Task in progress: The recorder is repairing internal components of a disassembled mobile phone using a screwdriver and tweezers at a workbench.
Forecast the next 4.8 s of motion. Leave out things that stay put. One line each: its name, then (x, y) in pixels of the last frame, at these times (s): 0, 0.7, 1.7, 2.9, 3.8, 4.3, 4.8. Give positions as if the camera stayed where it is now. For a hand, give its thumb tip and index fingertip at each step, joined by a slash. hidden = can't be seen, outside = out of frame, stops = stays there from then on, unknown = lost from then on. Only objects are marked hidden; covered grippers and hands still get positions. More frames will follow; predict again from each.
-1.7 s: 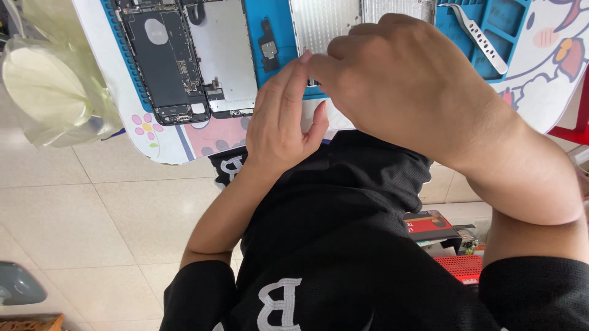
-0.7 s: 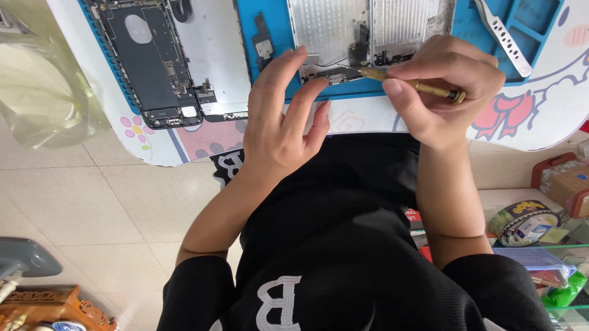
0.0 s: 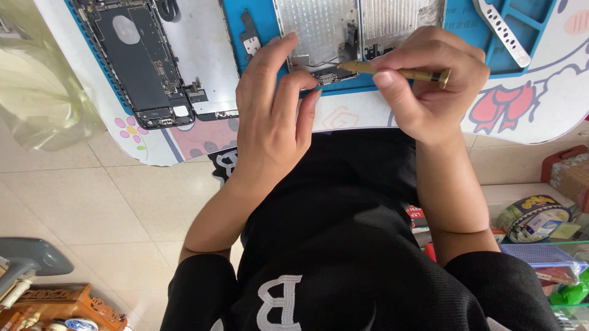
gold precision screwdriver: (390, 71) (383, 75) stops
left hand: (321, 95)/(308, 90) (319, 90)/(307, 90) (318, 96)/(308, 69) (311, 97)/(299, 93) outside unknown
right hand: (379, 68)/(386, 67) (375, 71)/(377, 72) (372, 81)/(371, 71) (377, 80)/(375, 73) (379, 74)/(372, 68) stops

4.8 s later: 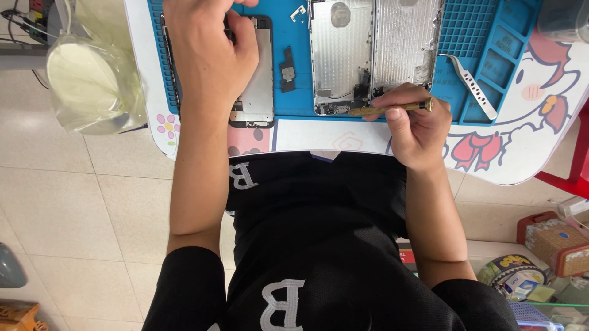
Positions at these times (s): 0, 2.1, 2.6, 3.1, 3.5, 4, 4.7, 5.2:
left hand: (233, 12)/(243, 0) (225, 13)/(231, 6) (228, 14)/(234, 9) (224, 17)/outside (223, 15)/outside (226, 16)/outside (228, 16)/outside (227, 15)/outside
right hand: (388, 104)/(382, 102) (379, 103)/(374, 101) stops

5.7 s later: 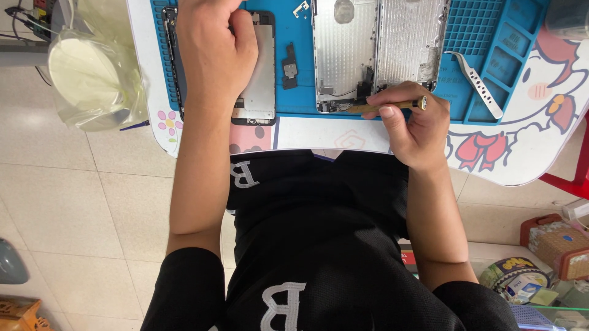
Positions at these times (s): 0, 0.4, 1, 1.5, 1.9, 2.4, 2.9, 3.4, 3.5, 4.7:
left hand: (231, 11)/outside (231, 12)/(243, 6) (248, 10)/outside (327, 140)/(338, 125) (335, 141)/(346, 126) (334, 138)/(344, 125) (335, 134)/(340, 125) (343, 121)/(336, 102) (340, 120)/(337, 109) (247, 28)/(248, 35)
right hand: (381, 102)/(378, 100) (381, 103)/(377, 100) (395, 102)/(388, 100) (377, 117)/(374, 109) (380, 120)/(375, 111) (377, 115)/(374, 109) (401, 112)/(389, 102) (405, 114)/(390, 105) (404, 112)/(390, 104) (404, 109)/(390, 104)

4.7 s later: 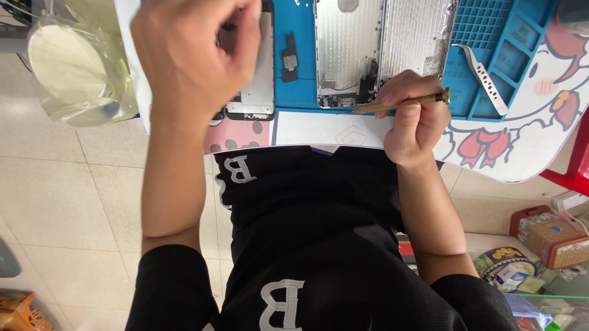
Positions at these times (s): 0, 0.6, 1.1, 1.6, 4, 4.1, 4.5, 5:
gold precision screwdriver: (397, 104) (393, 107) (389, 108) (388, 107) (388, 104) (395, 103) (420, 97) (409, 98)
left hand: (242, 15)/(244, 22) outside outside outside outside outside (327, 107)/(321, 92) (334, 111)/(330, 106)
right hand: (408, 106)/(393, 99) (401, 106)/(393, 100) (397, 104)/(389, 102) (394, 102)/(388, 101) (398, 102)/(388, 98) (406, 103)/(396, 96) (440, 102)/(422, 92) (426, 101)/(410, 91)

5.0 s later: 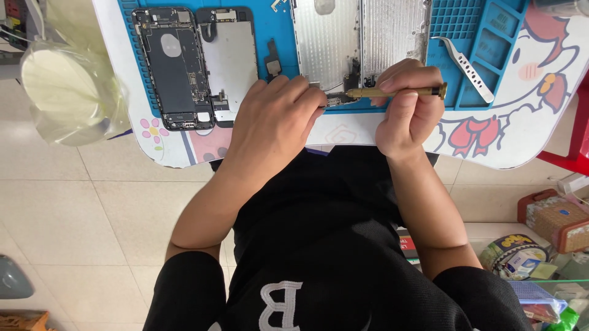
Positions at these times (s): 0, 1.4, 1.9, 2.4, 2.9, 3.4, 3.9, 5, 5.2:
left hand: (321, 111)/(317, 106) (323, 103)/(312, 100) (327, 100)/(315, 99) (300, 91)/(291, 92) (287, 82)/(283, 71) (221, 11)/(211, 1) outside outside unknown

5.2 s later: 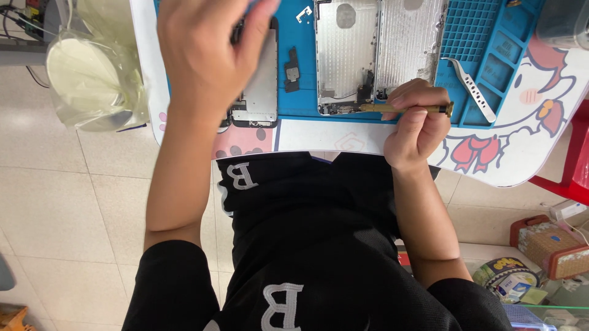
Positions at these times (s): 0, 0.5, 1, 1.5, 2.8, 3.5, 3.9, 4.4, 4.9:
gold precision screwdriver: (401, 109) (376, 115) (376, 122) hidden hidden (342, 107) (369, 106) (396, 101) (381, 107)
right hand: (418, 111)/(404, 103) (366, 120)/(372, 113) (354, 119)/(364, 112) (343, 108)/(354, 95) (349, 111)/(368, 102) (352, 108)/(354, 99) (366, 111)/(357, 88) (382, 100)/(395, 94) (376, 104)/(376, 102)

